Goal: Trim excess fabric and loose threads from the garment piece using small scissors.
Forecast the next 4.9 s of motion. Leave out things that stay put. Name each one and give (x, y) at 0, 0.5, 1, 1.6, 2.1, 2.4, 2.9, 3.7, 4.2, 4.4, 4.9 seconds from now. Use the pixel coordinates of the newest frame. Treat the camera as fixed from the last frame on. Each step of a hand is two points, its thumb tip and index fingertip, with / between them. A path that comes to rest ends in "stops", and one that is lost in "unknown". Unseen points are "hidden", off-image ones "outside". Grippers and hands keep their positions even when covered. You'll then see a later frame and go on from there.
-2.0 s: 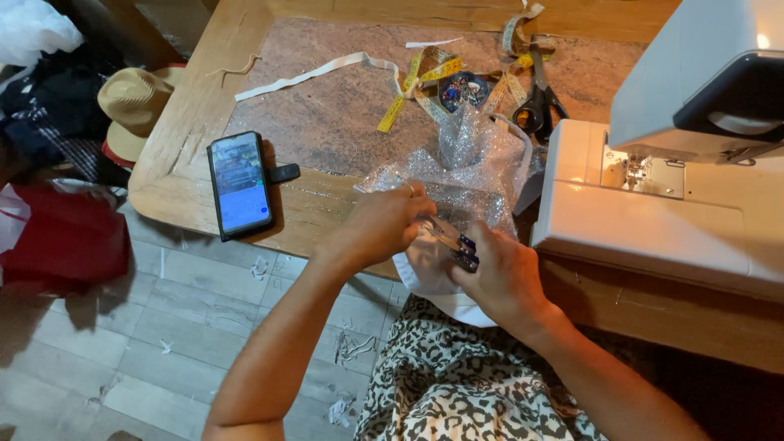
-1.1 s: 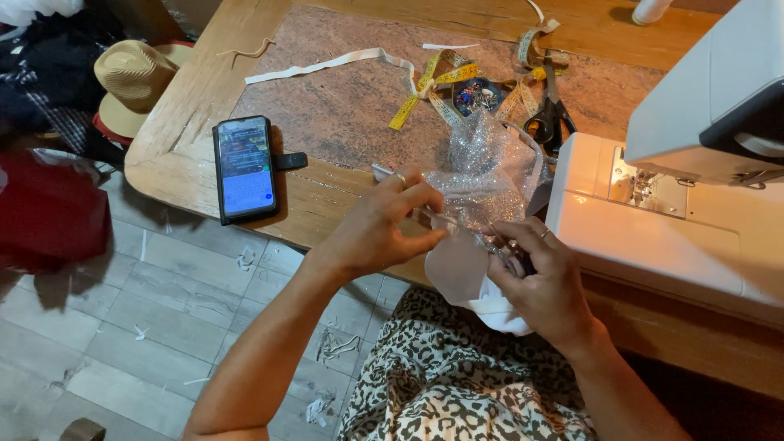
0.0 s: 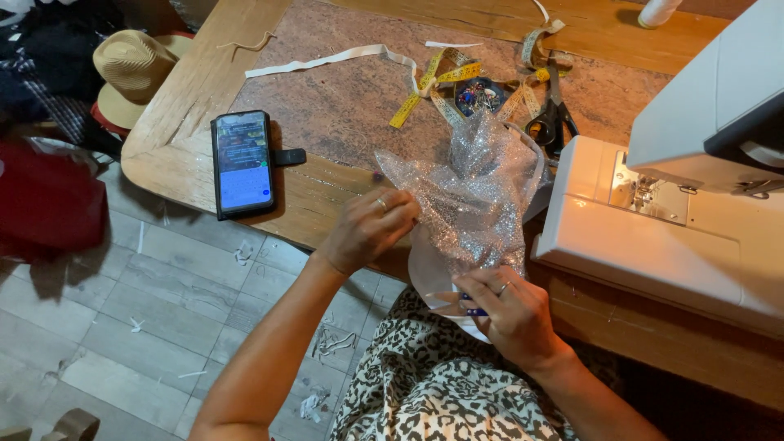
silver glitter and white garment piece: (473, 211) (471, 217) (471, 221) (470, 205) (466, 201) (473, 200) (472, 208) (457, 198) (464, 197) (468, 195) (472, 195)
small blue-handled thread snips: (463, 305) (507, 229) (500, 224) (474, 175) (498, 159) (499, 162) (480, 176) (436, 230) (459, 228) (455, 236) (455, 246)
left hand: (414, 213)/(415, 212) (393, 212)/(412, 186) (434, 235)/(426, 222) (419, 227)/(435, 196) (420, 239)/(437, 214) (418, 248)/(441, 231) (419, 249)/(431, 233) (424, 247)/(420, 227) (407, 240)/(415, 237) (408, 242)/(413, 244) (416, 237)/(424, 239)
right hand: (457, 292)/(457, 278) (498, 229)/(503, 211) (492, 232)/(490, 211) (460, 198)/(459, 165) (477, 197)/(468, 161) (480, 196)/(476, 170) (469, 200)/(466, 166) (430, 234)/(426, 235) (450, 228)/(440, 232) (447, 237)/(440, 240) (444, 249)/(444, 244)

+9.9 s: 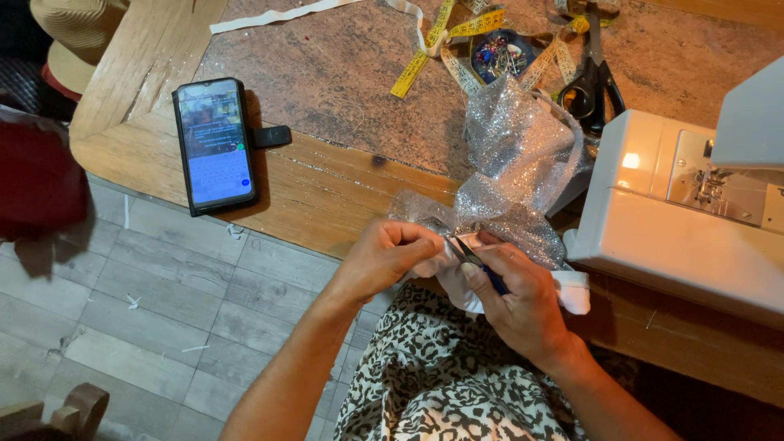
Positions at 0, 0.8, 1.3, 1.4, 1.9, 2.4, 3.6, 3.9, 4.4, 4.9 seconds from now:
silver glitter and white garment piece: (505, 196) (507, 193) (508, 193) (508, 193) (507, 193) (507, 193) (502, 194) (503, 196) (492, 203) (493, 208)
small blue-handled thread snips: (477, 263) (488, 264) (488, 264) (487, 264) (486, 264) (486, 263) (483, 259) (480, 253) (518, 283) (514, 273)
left hand: (439, 243)/(446, 252) (443, 238)/(461, 236) (442, 239)/(461, 233) (442, 239)/(459, 234) (441, 238)/(458, 233) (443, 237)/(458, 233) (451, 255)/(449, 245) (451, 260)/(452, 247) (444, 267)/(449, 251) (445, 264)/(447, 246)
right hand: (465, 268)/(462, 258) (476, 263)/(471, 257) (477, 265)/(472, 257) (476, 266)/(470, 257) (477, 267)/(472, 261) (476, 265)/(471, 259) (471, 261)/(470, 255) (478, 258)/(464, 247) (503, 235)/(496, 267) (477, 254)/(458, 240)

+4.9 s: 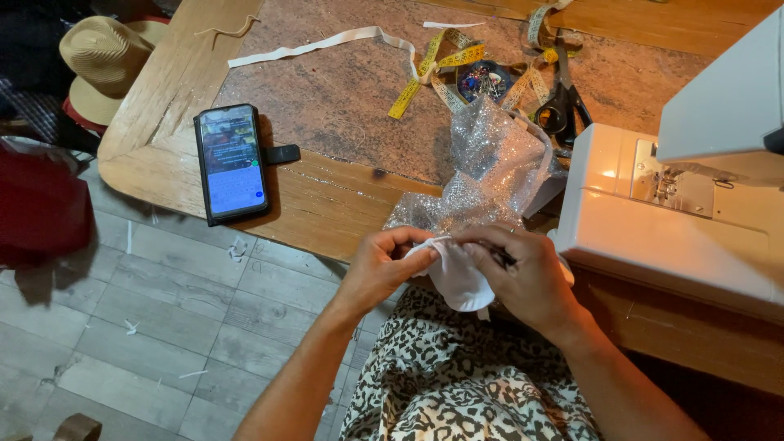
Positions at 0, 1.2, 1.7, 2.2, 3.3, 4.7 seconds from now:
small blue-handled thread snips: (500, 256) (479, 264) (498, 245) (516, 220) (519, 232) (497, 266)
right hand: (468, 242)/(451, 230) (455, 264)/(456, 265) (467, 237)/(461, 211) (471, 224)/(467, 220) (482, 229)/(493, 208) (459, 271)/(480, 239)

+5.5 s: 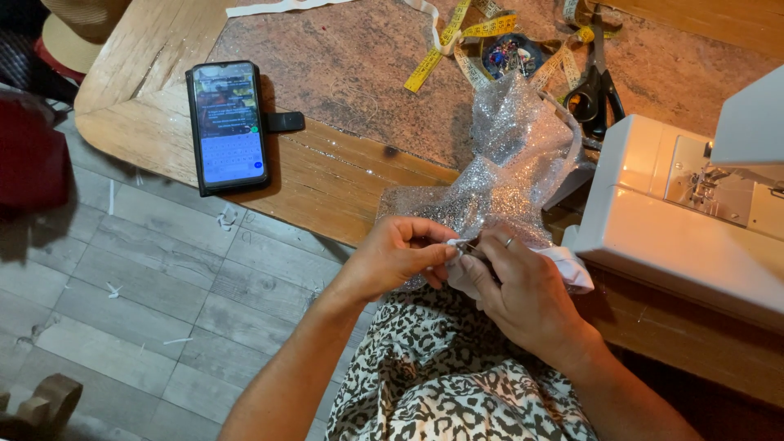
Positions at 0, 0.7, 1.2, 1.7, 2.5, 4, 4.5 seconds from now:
small blue-handled thread snips: (480, 254) (506, 252) (501, 261) (498, 250) (527, 282) (525, 295) (515, 293)
left hand: (454, 254)/(456, 241) (455, 253)/(456, 241) (469, 262)/(462, 251) (466, 259)/(465, 249) (449, 246)/(453, 234) (404, 243)/(414, 227) (461, 293)/(436, 244)
right hand: (468, 257)/(480, 270) (483, 240)/(494, 246) (467, 251)/(470, 242) (473, 247)/(476, 242) (482, 270)/(478, 262) (489, 289)/(494, 273) (511, 291)/(503, 272)

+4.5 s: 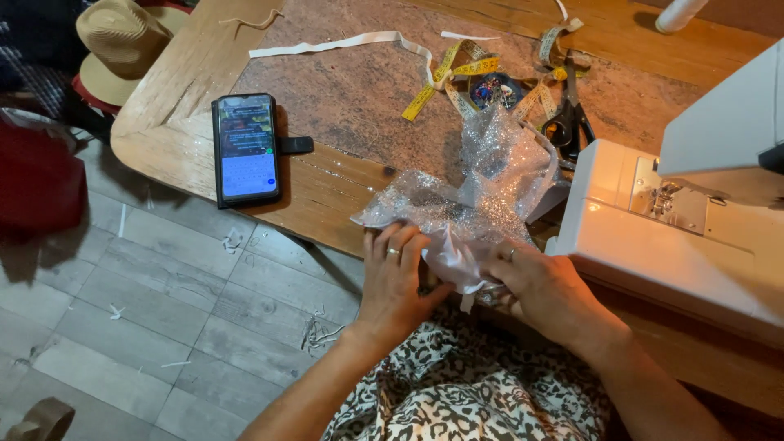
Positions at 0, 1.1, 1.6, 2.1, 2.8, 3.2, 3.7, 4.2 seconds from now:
silver glitter and white garment piece: (478, 208) (477, 203) (467, 212) (472, 221) (481, 233) (477, 229) (481, 211) (482, 211)
small blue-handled thread snips: (500, 292) (524, 105) (508, 226) (513, 229) (493, 145) (521, 129) (507, 235) (504, 246)
left hand: (452, 292)/(429, 245) (451, 204)/(441, 197) (450, 212)/(438, 228) (445, 216)/(446, 224) (459, 255)/(456, 239) (448, 217)/(449, 229) (448, 228)/(444, 242) (455, 232)/(450, 245)
right hand: (497, 290)/(489, 274) (485, 135)/(488, 131) (460, 233)/(485, 219) (482, 241)/(486, 220) (453, 158)/(465, 157) (475, 147)/(484, 125) (481, 242)/(497, 244) (479, 253)/(494, 249)

